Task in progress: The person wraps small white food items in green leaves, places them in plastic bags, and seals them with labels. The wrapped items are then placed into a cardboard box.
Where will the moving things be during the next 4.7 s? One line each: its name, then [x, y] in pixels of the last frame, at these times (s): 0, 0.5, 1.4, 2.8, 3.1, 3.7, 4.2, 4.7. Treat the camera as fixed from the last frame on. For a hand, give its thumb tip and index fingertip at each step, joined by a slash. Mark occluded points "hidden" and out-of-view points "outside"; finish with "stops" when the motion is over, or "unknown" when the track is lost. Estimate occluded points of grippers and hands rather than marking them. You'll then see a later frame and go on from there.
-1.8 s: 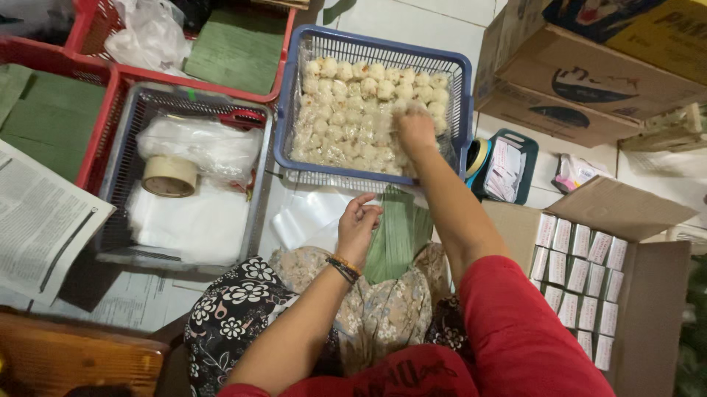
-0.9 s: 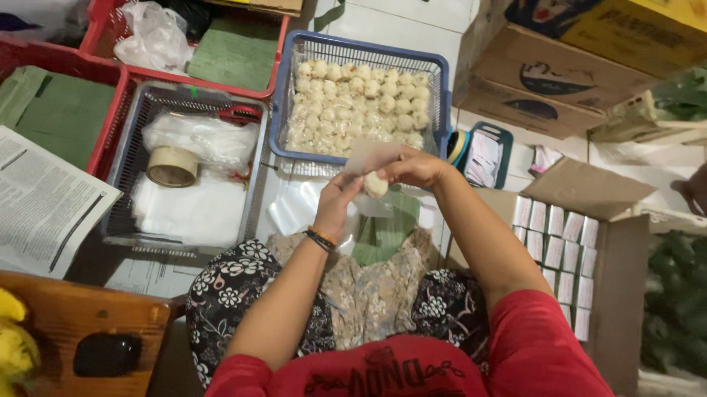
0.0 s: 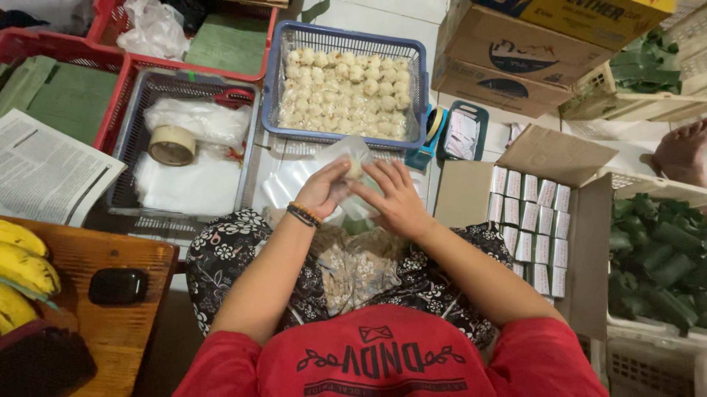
small white food ball: [352, 170] [366, 198] [357, 201] hidden hidden [417, 154] [412, 155] [383, 183]
thin translucent plastic sheet: [348, 168] [367, 186] [358, 195] [366, 176] [374, 179] [416, 150] [411, 152] [381, 174]
green banana leaf wrapper: [360, 221] [360, 221] [360, 221] [360, 221] [360, 221] [360, 221] [366, 181] [376, 167]
left hand: [343, 166]/[349, 159] [356, 179]/[369, 184] [348, 185]/[365, 177] [371, 187]/[350, 166] [377, 179]/[372, 155] [388, 192]/[364, 182] [372, 171]/[374, 167] [381, 172]/[383, 166]
right hand: [371, 217]/[355, 184] [371, 184]/[376, 182] [367, 210]/[364, 193] [380, 199]/[376, 172] [384, 194]/[379, 175] [422, 156]/[420, 136] [416, 158]/[415, 151] [385, 182]/[385, 174]

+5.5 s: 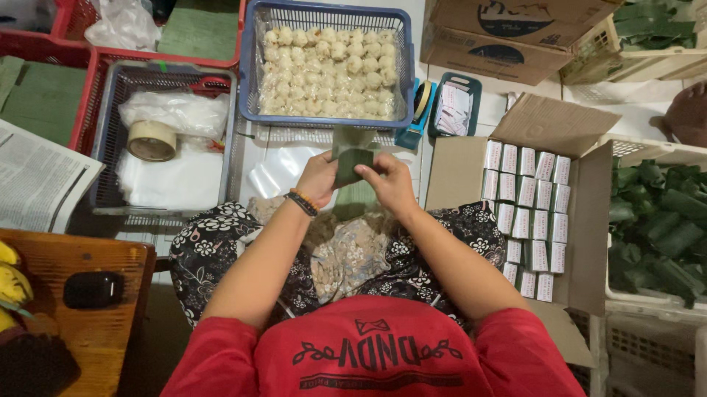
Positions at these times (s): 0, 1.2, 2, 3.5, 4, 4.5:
green banana leaf wrapper: [352, 158] [353, 162] [389, 122] [377, 151] [372, 146] [361, 124]
small clear plastic bag: hidden hidden [317, 153] [363, 161] [363, 155] [361, 135]
left hand: [348, 155]/[355, 155] [332, 153]/[344, 157] [336, 146]/[324, 143] [361, 156]/[351, 138] [361, 158]/[352, 137] [362, 140]/[357, 117]
right hand: [358, 169]/[368, 173] [351, 177]/[355, 160] [395, 137]/[392, 125] [373, 158]/[372, 144] [370, 160]/[369, 146] [375, 138]/[371, 130]

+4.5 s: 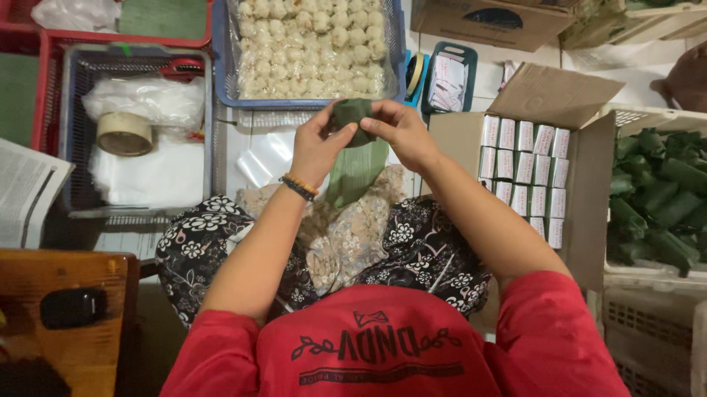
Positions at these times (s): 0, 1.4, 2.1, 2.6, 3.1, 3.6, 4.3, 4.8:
green banana leaf wrapper: [351, 120] [337, 156] [330, 143] [334, 141] [331, 135] [332, 136] [335, 146] [343, 139]
small clear plastic bag: [351, 122] [338, 157] [330, 144] [334, 142] [331, 137] [332, 137] [335, 146] [343, 139]
white paper label with red print: hidden [377, 130] [339, 144] [352, 134] [341, 140] [339, 142] [335, 146] hidden
left hand: [352, 128]/[346, 102] [339, 158]/[329, 138] [328, 146]/[315, 124] [335, 149]/[314, 122] [335, 146]/[310, 117] [334, 149]/[308, 118] [343, 153]/[334, 127] [332, 150]/[337, 124]
right hand: [367, 124]/[362, 115] [389, 120]/[392, 117] [349, 165]/[345, 157] [359, 141]/[365, 136] [352, 149]/[356, 146] [354, 148]/[353, 136] [347, 151]/[351, 144] [349, 158]/[356, 134]

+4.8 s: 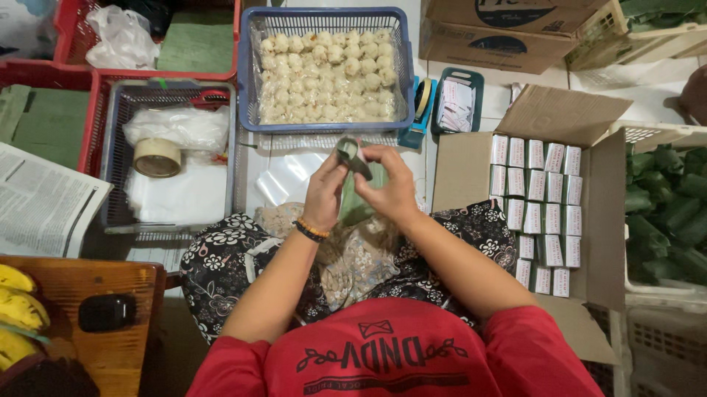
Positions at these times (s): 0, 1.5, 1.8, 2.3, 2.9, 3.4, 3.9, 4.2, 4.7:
green banana leaf wrapper: [353, 158] [351, 169] [348, 173] [344, 169] [343, 168] [341, 166] [344, 175] [350, 173] [375, 202]
small clear plastic bag: [353, 158] [351, 167] [348, 171] [344, 168] [343, 167] [341, 166] [344, 175] [350, 173] [375, 202]
left hand: [343, 168]/[348, 144] [349, 164]/[343, 160] [349, 167]/[341, 162] [346, 164]/[337, 159] [345, 166]/[336, 159] [345, 167]/[334, 159] [345, 178]/[333, 164] [340, 170]/[339, 165] [369, 222]/[362, 168]
right hand: [359, 174]/[365, 152] [380, 141]/[375, 129] [384, 128]/[374, 127] [403, 104]/[403, 109] [405, 127]/[410, 132] [361, 170]/[360, 173] [354, 172]/[357, 180] [347, 195]/[369, 181] [381, 219]/[386, 193]

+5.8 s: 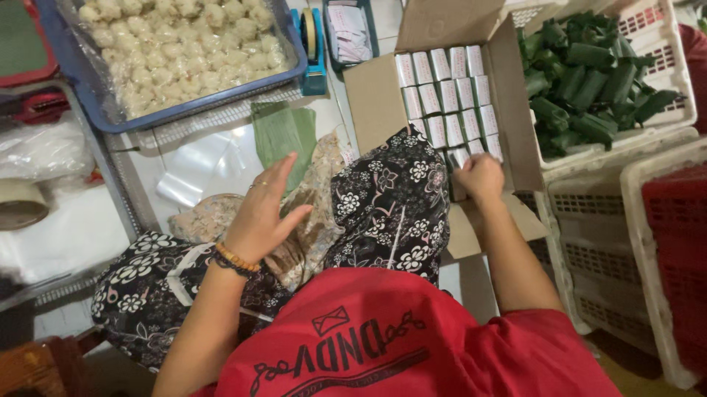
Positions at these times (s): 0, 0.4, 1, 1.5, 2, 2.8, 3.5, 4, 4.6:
stack of translucent plastic sheets: [28, 245] [28, 245] [28, 245] [28, 245] [47, 223] [248, 121] [324, 126] [318, 119] [314, 90]
left hand: [310, 208]/[290, 153] [292, 224]/[284, 185] [140, 197]/[136, 187] [103, 205]/[44, 217] [82, 212]/[56, 218] [255, 164]/[253, 149] [315, 130]/[308, 116] [311, 131]/[304, 115] [304, 113]/[305, 105]
right hand: [460, 167]/[468, 169] [440, 141]/[457, 129] [177, 180]/[159, 170] [298, 116]/[288, 104] [322, 100]/[316, 88] [279, 88]/[252, 113] [332, 124]/[325, 113] [326, 103]/[322, 92] [339, 93]/[333, 86]

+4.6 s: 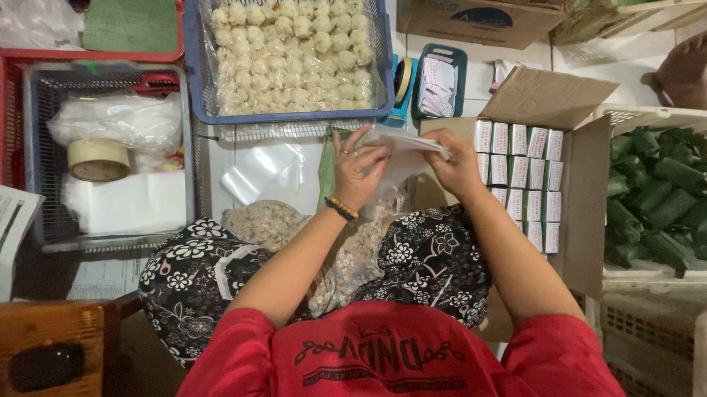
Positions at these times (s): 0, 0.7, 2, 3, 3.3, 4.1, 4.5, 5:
stack of translucent plastic sheets: [404, 146] [364, 166] [384, 167] [378, 169] stops
thin translucent plastic sheet: hidden hidden hidden hidden [364, 171] [321, 156] outside [332, 61]
left hand: [384, 160]/[388, 153] [363, 169]/[358, 159] [372, 162]/[352, 137] [340, 179]/[357, 156] [346, 156]/[348, 149] [291, 146]/[294, 144] [288, 139]/[296, 135] [286, 134]/[296, 130]
right hand: [423, 151]/[420, 144] [382, 146]/[389, 122] [374, 162]/[362, 146] [378, 182]/[380, 159] [369, 176]/[373, 144] [313, 120]/[303, 124] outside [321, 56]/[314, 47]

